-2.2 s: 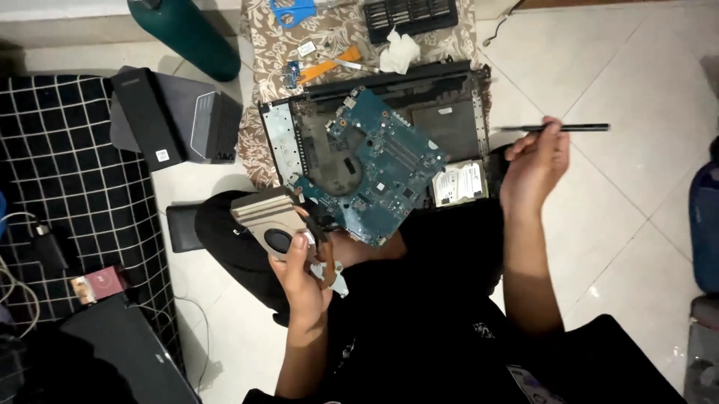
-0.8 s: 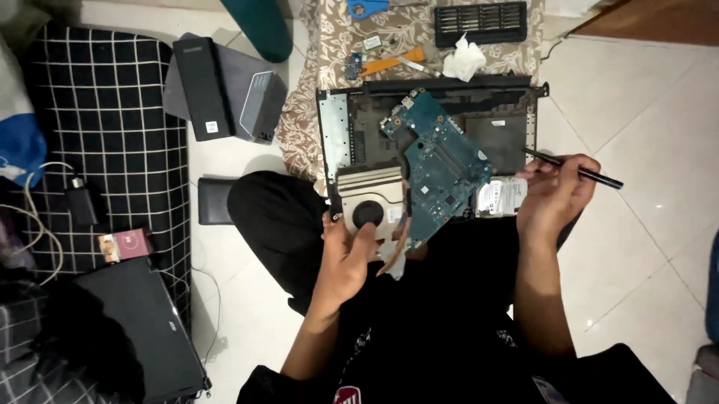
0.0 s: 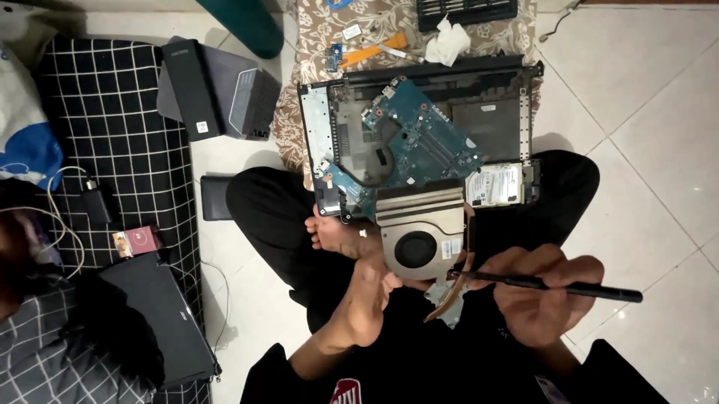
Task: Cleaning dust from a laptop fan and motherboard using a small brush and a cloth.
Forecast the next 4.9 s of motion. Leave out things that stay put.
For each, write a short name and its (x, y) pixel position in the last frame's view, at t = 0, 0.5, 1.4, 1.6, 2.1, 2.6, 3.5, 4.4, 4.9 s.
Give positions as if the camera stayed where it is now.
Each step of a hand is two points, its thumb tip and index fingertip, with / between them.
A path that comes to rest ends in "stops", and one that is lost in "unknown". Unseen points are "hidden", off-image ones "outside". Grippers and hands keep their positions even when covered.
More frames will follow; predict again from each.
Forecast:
silver laptop fan with copper heat pipe: (421, 236) (422, 238) (424, 241) (425, 242) (425, 255) (427, 256) (424, 278) (409, 277) (406, 278)
black precision screwdriver: (550, 286) (557, 300) (556, 299) (556, 299) (559, 307) (561, 312) (561, 323) (559, 333) (546, 336)
left hand: (371, 263)/(428, 254) (409, 286)/(419, 261) (434, 294)/(440, 263) (438, 296)/(445, 260) (447, 301)/(453, 281) (442, 301)/(445, 279) (440, 306)/(449, 275) (438, 303)/(447, 269) (435, 301)/(436, 274)
right hand: (559, 287)/(556, 275) (559, 305)/(561, 290) (553, 301)/(560, 287) (552, 303)/(558, 287) (551, 308)/(558, 297) (554, 315)/(560, 303) (558, 325)/(564, 312) (561, 344)/(563, 321) (542, 345)/(542, 329)

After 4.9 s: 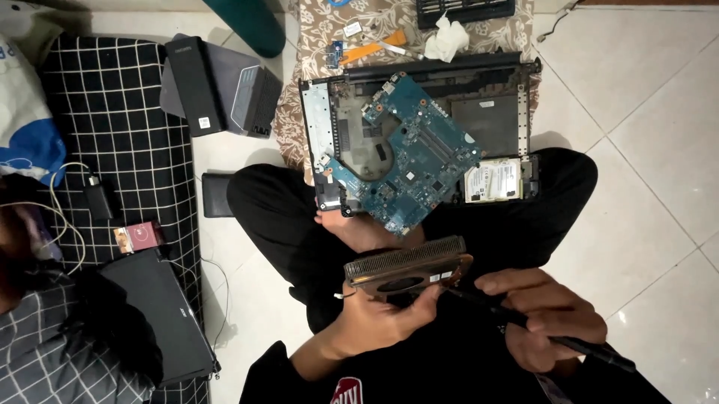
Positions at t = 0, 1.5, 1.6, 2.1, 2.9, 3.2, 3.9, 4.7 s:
silver laptop fan with copper heat pipe: (404, 273) (361, 255) (370, 258) (380, 248) (376, 245) (388, 248) (383, 236) (367, 224)
black precision screwdriver: (544, 329) (471, 258) (471, 256) (455, 261) (451, 260) (456, 260) (447, 254) (457, 246)
left hand: (433, 295)/(434, 268) (390, 246)/(379, 231) (392, 248)/(380, 230) (395, 250)/(384, 221) (392, 240)/(383, 223) (397, 245)/(390, 226) (396, 236)/(391, 213) (390, 235)/(383, 224)
right hand: (540, 338)/(540, 323) (466, 269)/(482, 263) (465, 261)/(474, 254) (459, 270)/(465, 257) (456, 276)/(476, 260) (459, 272)/(472, 261) (446, 273)/(466, 245) (469, 256)/(457, 236)

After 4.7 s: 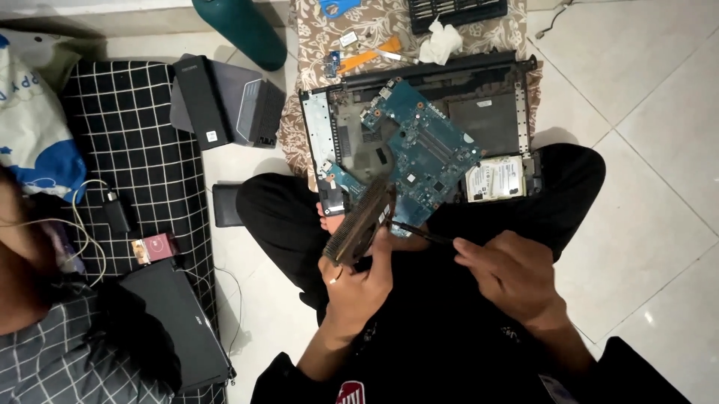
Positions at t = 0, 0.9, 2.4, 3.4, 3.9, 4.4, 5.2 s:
silver laptop fan with copper heat pipe: (363, 223) (386, 222) (352, 200) (378, 209) (375, 214) (375, 220) (406, 236)
black precision screwdriver: (455, 244) (449, 249) (523, 137) (477, 228) (472, 232) (470, 234) (533, 249)
left hand: (386, 234)/(378, 223) (389, 217)/(394, 214) (388, 217)/(383, 214) (398, 227)/(398, 225) (399, 227)/(395, 236) (395, 232)/(392, 230) (424, 247)/(424, 242)
right hand: (469, 253)/(454, 233) (445, 254)/(446, 239) (532, 146)/(527, 135) (501, 240)/(485, 230) (495, 242)/(481, 233) (496, 237)/(478, 230) (556, 251)/(547, 248)

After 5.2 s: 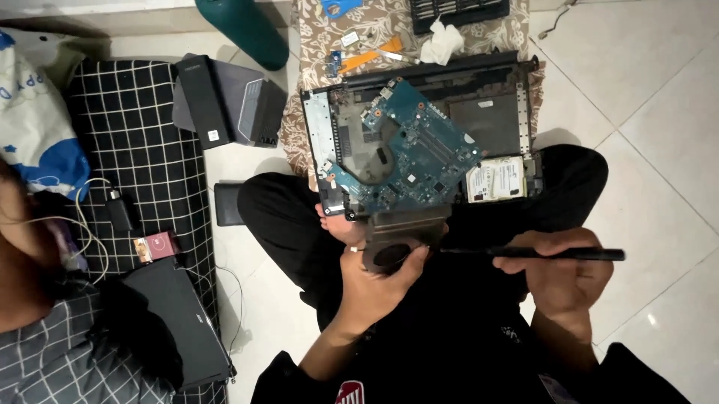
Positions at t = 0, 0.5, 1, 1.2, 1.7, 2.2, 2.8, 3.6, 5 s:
silver laptop fan with copper heat pipe: (402, 240) (418, 244) (419, 244) (420, 244) (425, 246) (432, 247) stops
left hand: (421, 252)/(420, 246) (432, 262)/(430, 249) (432, 262)/(429, 250) (434, 262)/(428, 251) (434, 262)/(427, 249) (438, 264)/(432, 233) (442, 267)/(435, 233) (442, 264)/(437, 237) (442, 266)/(441, 239)
right hand: (554, 255)/(545, 252) (555, 258)/(540, 246) (558, 261)/(538, 247) (547, 248)/(537, 246) (547, 257)/(532, 244) (556, 262)/(542, 249) (554, 268)/(540, 253) (554, 265)/(542, 251) (546, 274)/(535, 255)

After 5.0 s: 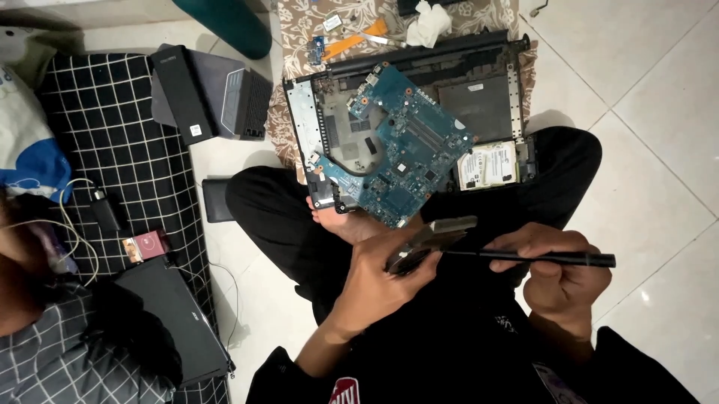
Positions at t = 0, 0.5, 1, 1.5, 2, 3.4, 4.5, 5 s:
silver laptop fan with copper heat pipe: (428, 245) (430, 245) (428, 244) (427, 242) (426, 241) (424, 241) (425, 241) (416, 232)
black precision screwdriver: (530, 257) (519, 256) (513, 227) (518, 225) (523, 231) (526, 241) (538, 253) (537, 265)
left hand: (435, 261)/(433, 234) (431, 260)/(429, 238) (433, 265)/(428, 221) (435, 265)/(429, 223) (431, 264)/(430, 231) (427, 262)/(429, 250) (434, 267)/(432, 259) (428, 260)/(430, 245)
right hand: (540, 269)/(529, 248) (503, 259)/(510, 248) (520, 222)/(512, 217) (535, 223)/(519, 214) (537, 234)/(525, 221) (544, 248)/(530, 234) (561, 270)/(541, 244) (557, 286)/(537, 258)

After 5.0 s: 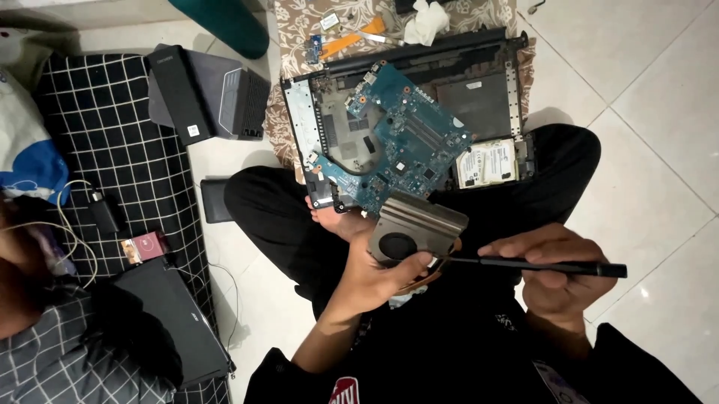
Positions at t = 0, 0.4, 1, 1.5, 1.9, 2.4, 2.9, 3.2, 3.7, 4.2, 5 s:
silver laptop fan with copper heat pipe: (413, 232) (411, 233) (411, 235) (412, 238) (411, 236) (404, 242) (402, 241) (402, 241) (401, 243) (390, 235) (373, 233)
black precision screwdriver: (535, 265) (528, 265) (530, 268) (532, 271) (532, 274) (532, 278) (535, 283) (533, 281) (530, 282) (513, 286) (481, 243)
left hand: (426, 260)/(428, 245) (425, 261)/(426, 245) (423, 265)/(431, 232) (426, 264)/(434, 239) (425, 264)/(426, 244) (424, 262)/(433, 242) (425, 262)/(432, 244) (423, 262)/(433, 243) (424, 264)/(432, 244) (415, 259)/(423, 241) (390, 243)/(390, 235)
right hand: (555, 286)/(535, 257) (546, 284)/(529, 257) (549, 287)/(532, 257) (546, 286)/(532, 260) (549, 293)/(539, 265) (546, 301)/(535, 271) (547, 300)/(540, 275) (547, 302)/(536, 275) (539, 297)/(532, 275) (513, 303)/(516, 288) (474, 253)/(461, 245)

